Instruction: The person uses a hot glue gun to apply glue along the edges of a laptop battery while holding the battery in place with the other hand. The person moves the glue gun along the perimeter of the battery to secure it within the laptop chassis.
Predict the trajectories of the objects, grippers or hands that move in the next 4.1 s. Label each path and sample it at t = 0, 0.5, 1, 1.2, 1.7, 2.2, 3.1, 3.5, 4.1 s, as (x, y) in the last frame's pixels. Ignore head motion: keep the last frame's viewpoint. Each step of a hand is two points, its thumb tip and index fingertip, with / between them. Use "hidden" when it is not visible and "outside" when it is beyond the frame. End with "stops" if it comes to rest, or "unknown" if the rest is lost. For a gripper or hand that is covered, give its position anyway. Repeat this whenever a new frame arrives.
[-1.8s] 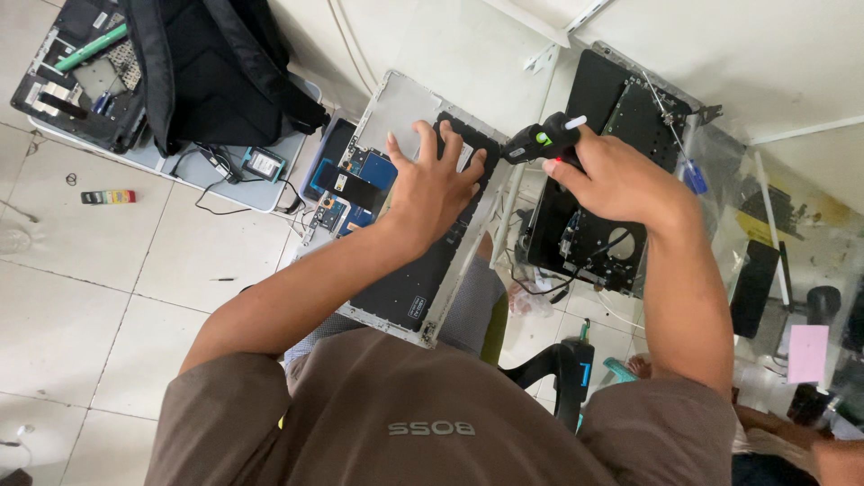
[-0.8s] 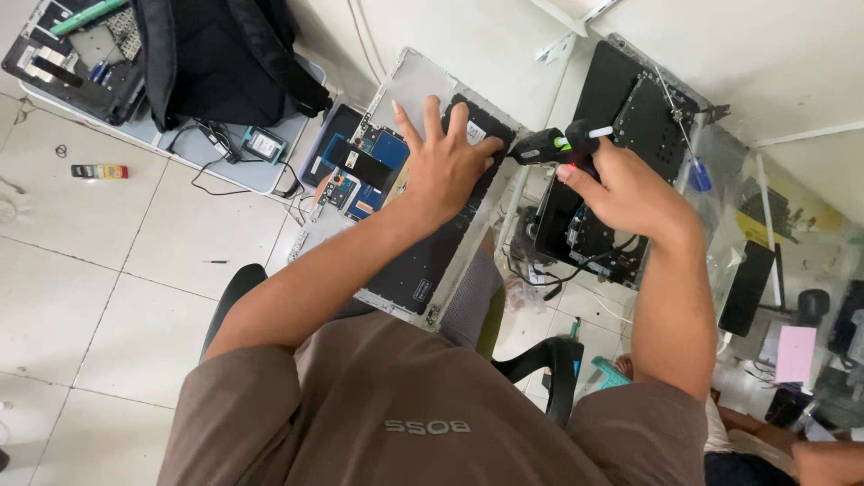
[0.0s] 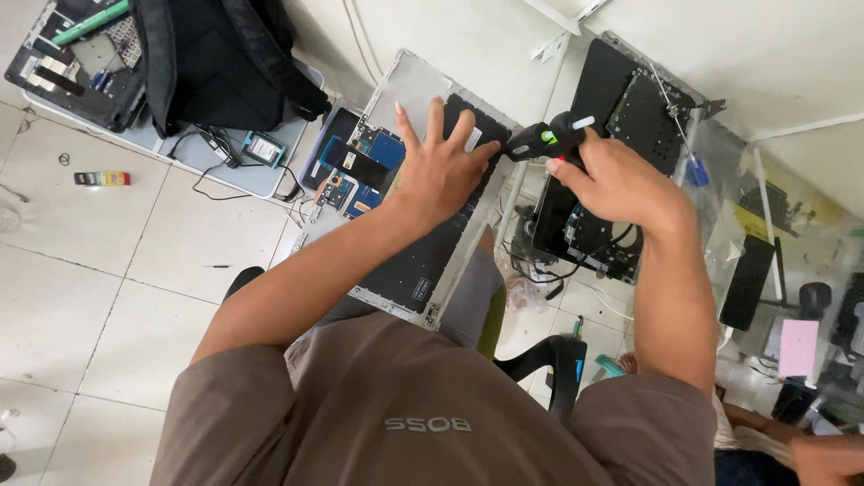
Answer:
black hot glue gun: (547, 140) (561, 150) (551, 158) (549, 159) (545, 159) (545, 157) (534, 151) (537, 157) (536, 171)
right hand: (565, 166)/(570, 160) (569, 167)/(577, 167) (551, 180)/(555, 187) (550, 179)/(559, 188) (546, 179)/(565, 191) (547, 177)/(551, 182) (537, 176)/(568, 181) (542, 183)/(578, 191) (541, 191)/(580, 203)

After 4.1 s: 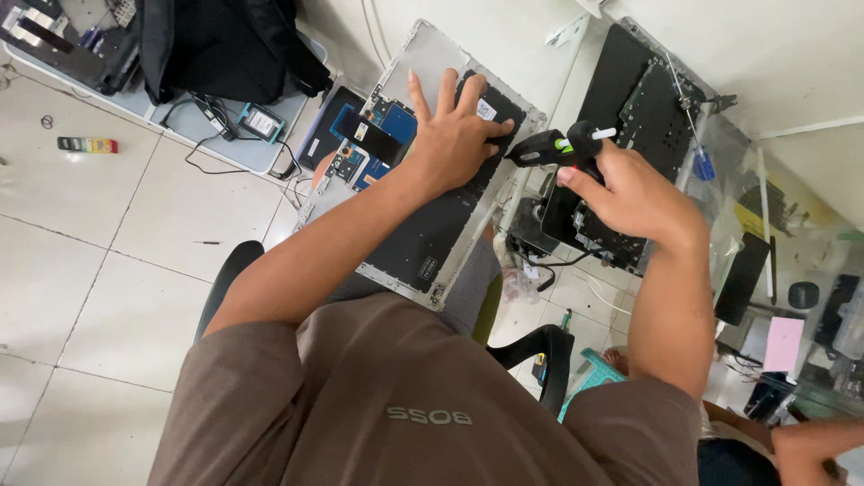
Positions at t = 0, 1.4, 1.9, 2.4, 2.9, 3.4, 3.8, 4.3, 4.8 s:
black hot glue gun: (558, 149) (547, 162) (547, 160) (546, 159) (545, 165) (543, 169) (543, 169) (532, 169) (555, 159)
right hand: (561, 169)/(599, 183) (550, 183)/(594, 200) (549, 183)/(596, 198) (547, 184)/(587, 202) (546, 190)/(593, 206) (545, 193)/(588, 209) (544, 193)/(587, 209) (535, 195)/(568, 205) (558, 182)/(572, 191)

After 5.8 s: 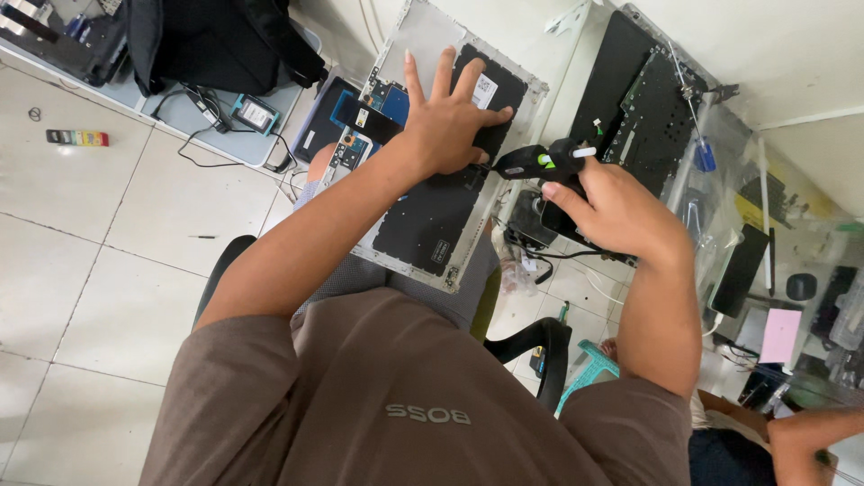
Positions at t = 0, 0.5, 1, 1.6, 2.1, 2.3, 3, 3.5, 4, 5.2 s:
black hot glue gun: (544, 163) (540, 168) (538, 180) (533, 177) (529, 179) (532, 181) (533, 196) (530, 195) (526, 185) (522, 203)
left hand: (489, 158)/(512, 107) (486, 178)/(510, 110) (484, 175)/(510, 110) (484, 177)/(509, 109) (483, 189)/(508, 110) (477, 189)/(507, 110) (468, 187)/(505, 110) stops
right hand: (547, 186)/(595, 200) (542, 191)/(582, 208) (542, 204)/(591, 221) (539, 202)/(580, 217) (536, 204)/(560, 209) (537, 205)/(577, 224) (536, 219)/(537, 199) (533, 218)/(550, 218) (530, 209)/(582, 219) (528, 225)/(581, 240)

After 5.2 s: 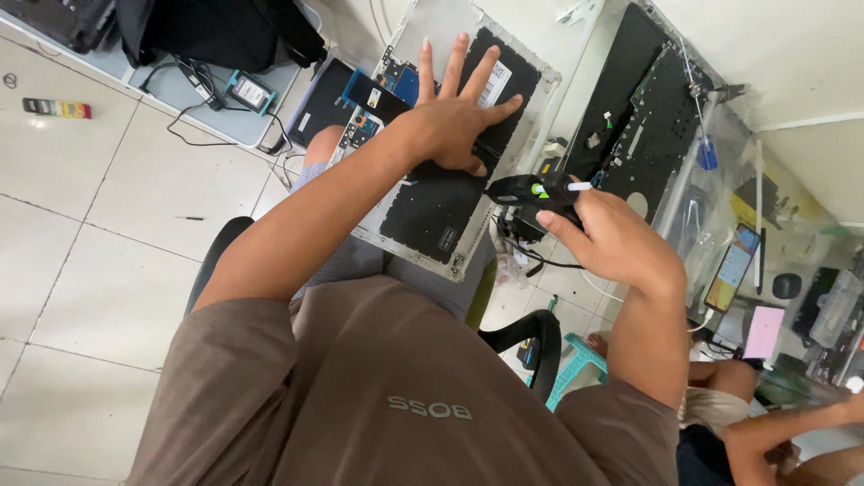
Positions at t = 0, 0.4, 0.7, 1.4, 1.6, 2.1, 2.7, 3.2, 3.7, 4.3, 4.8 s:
black hot glue gun: (537, 192) (536, 191) (535, 194) (551, 205) (542, 218) (529, 221) (524, 223) (526, 221) (529, 220) (595, 250) (514, 251)
left hand: (483, 175)/(521, 96) (484, 172)/(523, 96) (487, 175)/(516, 127) (478, 187)/(486, 177) (475, 197)/(488, 179) (473, 201)/(490, 178) (474, 200)/(488, 179) (475, 202)/(492, 178) (475, 196)/(485, 179) stops
right hand: (543, 215)/(595, 232) (541, 213)/(589, 231) (540, 219)/(581, 239) (556, 229)/(562, 240) (547, 241)/(558, 254) (534, 245)/(570, 269) (529, 247)/(528, 223) (530, 244)/(553, 258) (543, 242)/(543, 228) (562, 262)/(574, 256) (468, 257)/(499, 250)

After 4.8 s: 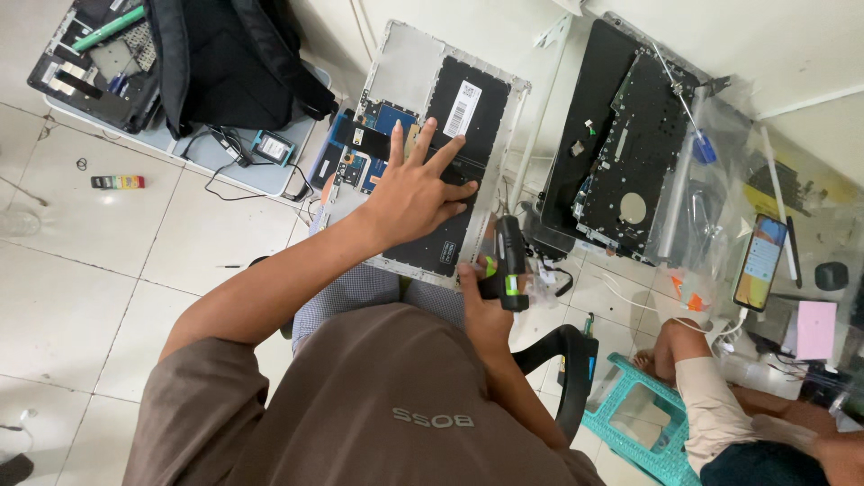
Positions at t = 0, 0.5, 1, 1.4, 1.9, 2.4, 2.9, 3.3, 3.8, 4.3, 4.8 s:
black hot glue gun: (509, 262) (534, 226) (580, 210) (584, 172) (557, 190) (548, 149) (539, 141) (537, 141) (532, 143) (534, 156) (527, 170)
silver laptop chassis with black panel: (420, 155) (444, 118) (454, 88) (450, 81) (449, 72) stops
left hand: (461, 207)/(472, 194) (480, 166)/(494, 152) (492, 153)/(505, 121) (491, 155)/(504, 118) (486, 146)/(501, 110) (484, 146)/(502, 110) (485, 145)/(502, 109) (485, 145)/(501, 110) (484, 144)/(500, 109) (480, 166)/(501, 106) (480, 163)/(500, 106)
right hand: (465, 272)/(495, 263) (491, 220)/(519, 226) (557, 227)/(572, 219) (579, 184)/(584, 167) (553, 206)/(560, 214) (546, 167)/(552, 153) (538, 159)/(540, 171) (534, 158)/(538, 169) (530, 162)/(545, 157) (534, 177)/(554, 187) (528, 189)/(540, 178)

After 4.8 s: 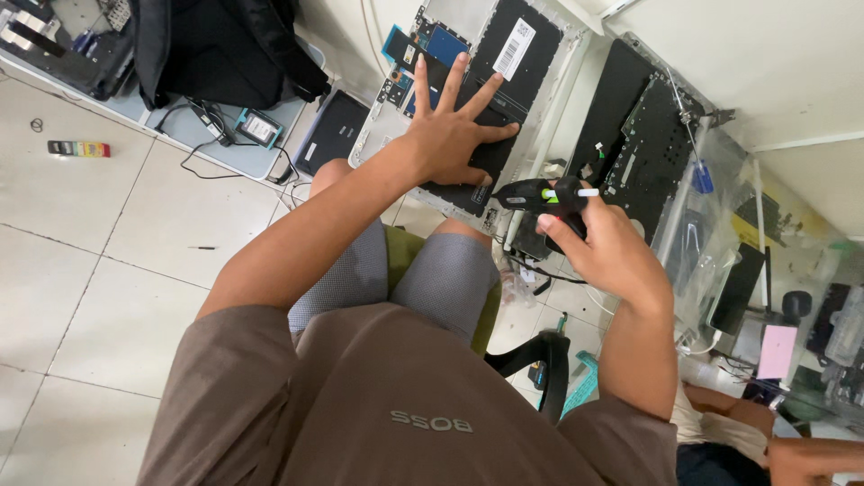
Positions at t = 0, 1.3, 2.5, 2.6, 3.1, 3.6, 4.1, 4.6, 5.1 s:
left hand: (493, 182)/(519, 125) (485, 195)/(516, 127) (483, 193)/(508, 150) (482, 195)/(508, 152) (485, 195)/(510, 152) (463, 255)/(475, 220) (468, 219)/(483, 213) (475, 216)/(476, 207) (468, 225)/(476, 204)
right hand: (546, 221)/(555, 206) (544, 217)/(555, 205) (542, 229)/(563, 225) (541, 233)/(565, 240) (538, 228)/(545, 246) (553, 230)/(555, 208) stops

